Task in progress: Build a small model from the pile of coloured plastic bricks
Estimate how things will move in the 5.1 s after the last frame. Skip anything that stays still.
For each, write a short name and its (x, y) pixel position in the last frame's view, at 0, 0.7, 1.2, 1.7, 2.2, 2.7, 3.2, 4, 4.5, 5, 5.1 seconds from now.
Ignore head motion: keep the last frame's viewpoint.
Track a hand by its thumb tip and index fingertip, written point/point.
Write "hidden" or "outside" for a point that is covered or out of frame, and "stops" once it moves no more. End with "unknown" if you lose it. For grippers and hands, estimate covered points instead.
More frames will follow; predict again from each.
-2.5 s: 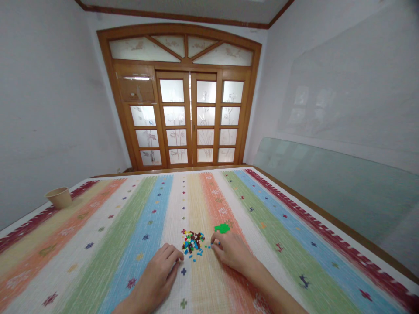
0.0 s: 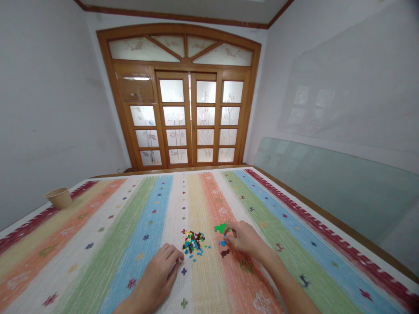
right hand: (230, 237)/(224, 236) (229, 243)/(226, 241) (229, 244)/(226, 241) (231, 243)/(227, 242) (231, 244)/(226, 243) (231, 244)/(225, 243) (231, 242)/(226, 241) (213, 250)/(208, 249) (206, 257)/(199, 253) (206, 262)/(201, 260) (206, 263)/(202, 261)

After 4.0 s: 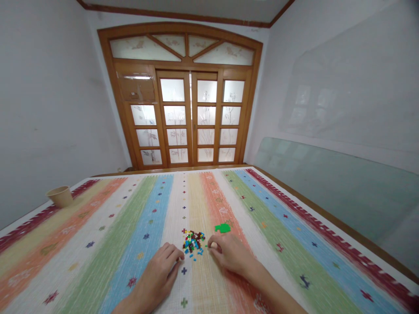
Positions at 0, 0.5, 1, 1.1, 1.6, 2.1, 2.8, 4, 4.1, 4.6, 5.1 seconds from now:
small blue brick: (199, 252) (199, 252) (201, 257) (202, 258) (202, 256) (202, 256) (202, 257) (204, 255) (204, 255) (213, 245) (222, 234)
right hand: (213, 250)/(208, 249) (206, 257)/(199, 252) (206, 261)/(201, 260) (206, 262)/(202, 261) (206, 258)/(204, 260) (206, 259)/(204, 262) (206, 259)/(203, 261) (209, 260)/(204, 257) (209, 261)/(204, 258) (217, 246)/(212, 245) (224, 234)/(221, 234)

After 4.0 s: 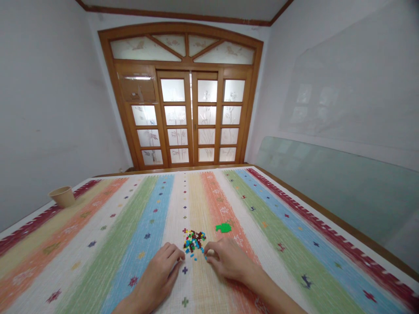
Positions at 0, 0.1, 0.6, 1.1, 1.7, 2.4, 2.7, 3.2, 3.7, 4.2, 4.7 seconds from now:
small blue brick: (205, 255) (205, 255) (214, 244) (223, 234) (228, 237) (229, 242) stops
right hand: (210, 260)/(205, 257) (210, 260)/(205, 258) (218, 245)/(213, 245) (225, 234)/(222, 234) (233, 238)/(227, 237) (233, 244)/(229, 244) (232, 245)/(229, 246) (232, 245)/(229, 246) (231, 244)/(226, 238) stops

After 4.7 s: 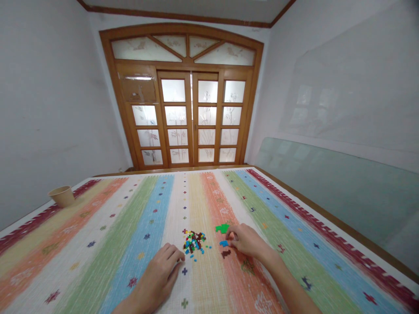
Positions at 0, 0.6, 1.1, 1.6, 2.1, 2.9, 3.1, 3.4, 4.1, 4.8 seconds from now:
small blue brick: (202, 252) (202, 252) (202, 252) (202, 252) (203, 253) (206, 254) (205, 253) (207, 255) (212, 249) (224, 237)
right hand: (232, 244)/(226, 242) (230, 246)/(222, 241) (229, 246)/(223, 243) (217, 249)/(212, 248) (209, 264)/(202, 256) (212, 260)/(206, 257) (212, 259)/(205, 255) (212, 259)/(207, 257) (217, 251)/(211, 251) (228, 237)/(223, 237)

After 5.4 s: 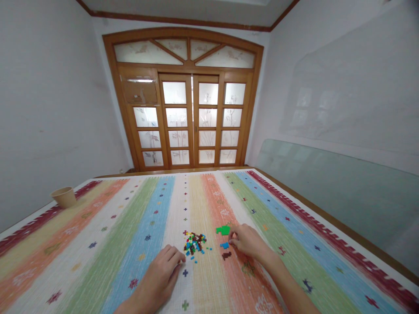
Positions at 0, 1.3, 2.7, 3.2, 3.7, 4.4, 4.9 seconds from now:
right hand: (234, 241)/(229, 242) (227, 240)/(224, 242) (232, 240)/(225, 241) (232, 240)/(225, 242) (232, 241)/(224, 242) (232, 240)/(225, 243) (227, 239)/(219, 240)

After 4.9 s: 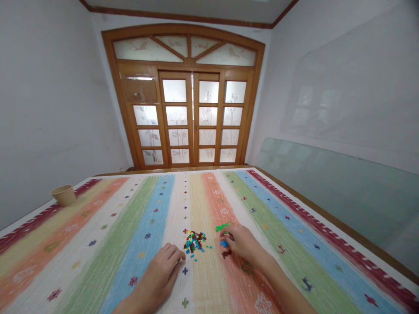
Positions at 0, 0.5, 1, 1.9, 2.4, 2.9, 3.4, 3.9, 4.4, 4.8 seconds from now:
small blue brick: (196, 260) (196, 260) (196, 260) (202, 267) (202, 268) (206, 258) (222, 234) (222, 239) stops
right hand: (227, 238)/(219, 238) (214, 250)/(208, 251) (206, 265)/(197, 264) (206, 269)/(201, 271) (205, 270)/(200, 270) (211, 260)/(205, 261) (224, 235)/(222, 235) (226, 239)/(221, 240) stops

